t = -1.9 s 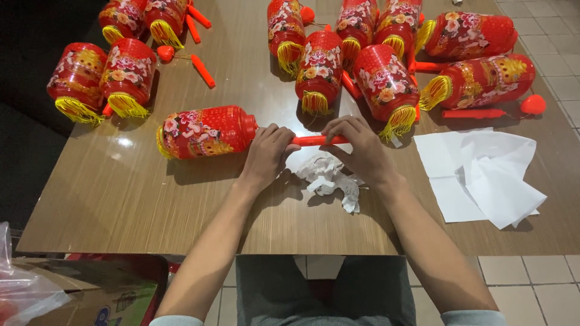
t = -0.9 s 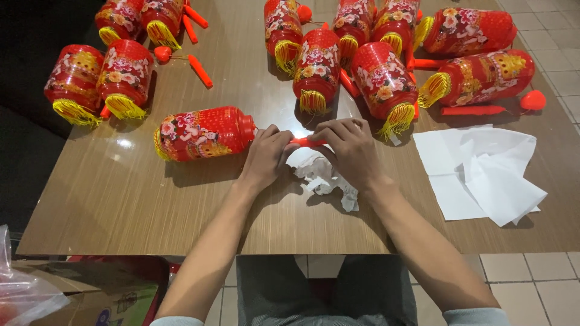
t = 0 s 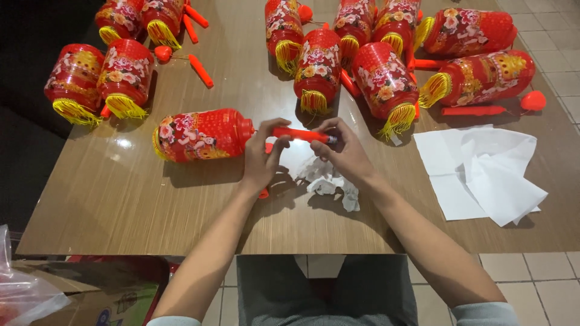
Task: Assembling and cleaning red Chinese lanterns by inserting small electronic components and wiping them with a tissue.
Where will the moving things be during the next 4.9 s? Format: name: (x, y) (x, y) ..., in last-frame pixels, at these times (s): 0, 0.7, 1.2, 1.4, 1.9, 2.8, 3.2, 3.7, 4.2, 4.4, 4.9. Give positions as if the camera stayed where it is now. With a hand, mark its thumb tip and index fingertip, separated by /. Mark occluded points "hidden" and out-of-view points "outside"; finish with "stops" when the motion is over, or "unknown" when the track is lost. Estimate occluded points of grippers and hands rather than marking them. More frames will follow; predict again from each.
red plastic lantern handle: (300, 135) (282, 131) (311, 141) (330, 140) (330, 133) (317, 144) (310, 145) (315, 140) (314, 139) (313, 146) (314, 147)
left hand: (289, 137)/(289, 122) (266, 124)/(267, 114) (301, 161)/(291, 150) (298, 163)/(306, 152) (257, 191)/(271, 186) (299, 148)/(303, 136) (299, 144)/(303, 136) (297, 146)/(298, 133) (296, 144)/(296, 133) (295, 148)/(298, 139) (297, 151)/(297, 144)
right hand: (311, 144)/(322, 130) (317, 153)/(314, 146) (313, 140)/(316, 131) (330, 125)/(319, 115) (330, 126)/(325, 101) (313, 144)/(317, 137) (316, 145)/(319, 144) (317, 140)/(317, 132) (317, 145)/(320, 133) (325, 132)/(333, 164) (323, 147)/(323, 152)

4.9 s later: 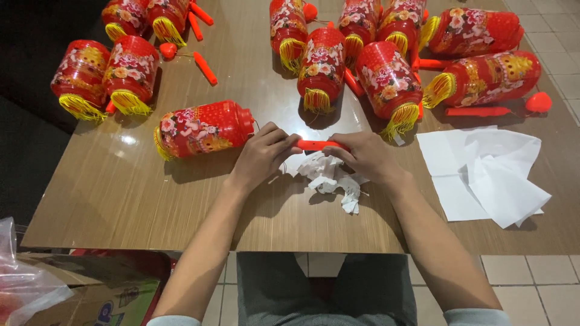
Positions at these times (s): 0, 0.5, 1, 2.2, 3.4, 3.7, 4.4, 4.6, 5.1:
red lantern with yellow tassel: (204, 129) (217, 128) (251, 87) (261, 73) stops
red lantern with yellow tassel: (131, 72) (131, 72) (131, 72) (239, 23) (231, 164) (247, 163) (281, 129) (291, 142) (292, 144)
red plastic lantern handle: (316, 145) (322, 111) (275, 73) (288, 79) (288, 79) (288, 79) hidden hidden hidden
red plastic lantern handle: (205, 68) (205, 68) (205, 68) (305, 50) (317, 209) (318, 214) (324, 125) (333, 118) (338, 116)
crumpled white tissue: (330, 177) (330, 177) (330, 177) (330, 177) (353, 166) (364, 167) (271, 174) (292, 152) (282, 172)
left hand: (299, 148)/(299, 141) (207, 157)/(209, 109) (240, 64)/(230, 80) (251, 64)/(235, 17) (238, 182)/(213, 135) (236, 189)/(237, 140) (249, 115)/(290, 118) (254, 124)/(295, 130) (258, 138)/(283, 157)
right hand: (325, 145)/(325, 150) (344, 114)/(323, 118) (270, 88)/(283, 79) (312, 69)/(309, 54) (315, 184)/(321, 167) (361, 149)/(359, 140) (276, 218)/(268, 207) (294, 164)/(294, 158) (280, 209)/(262, 207)

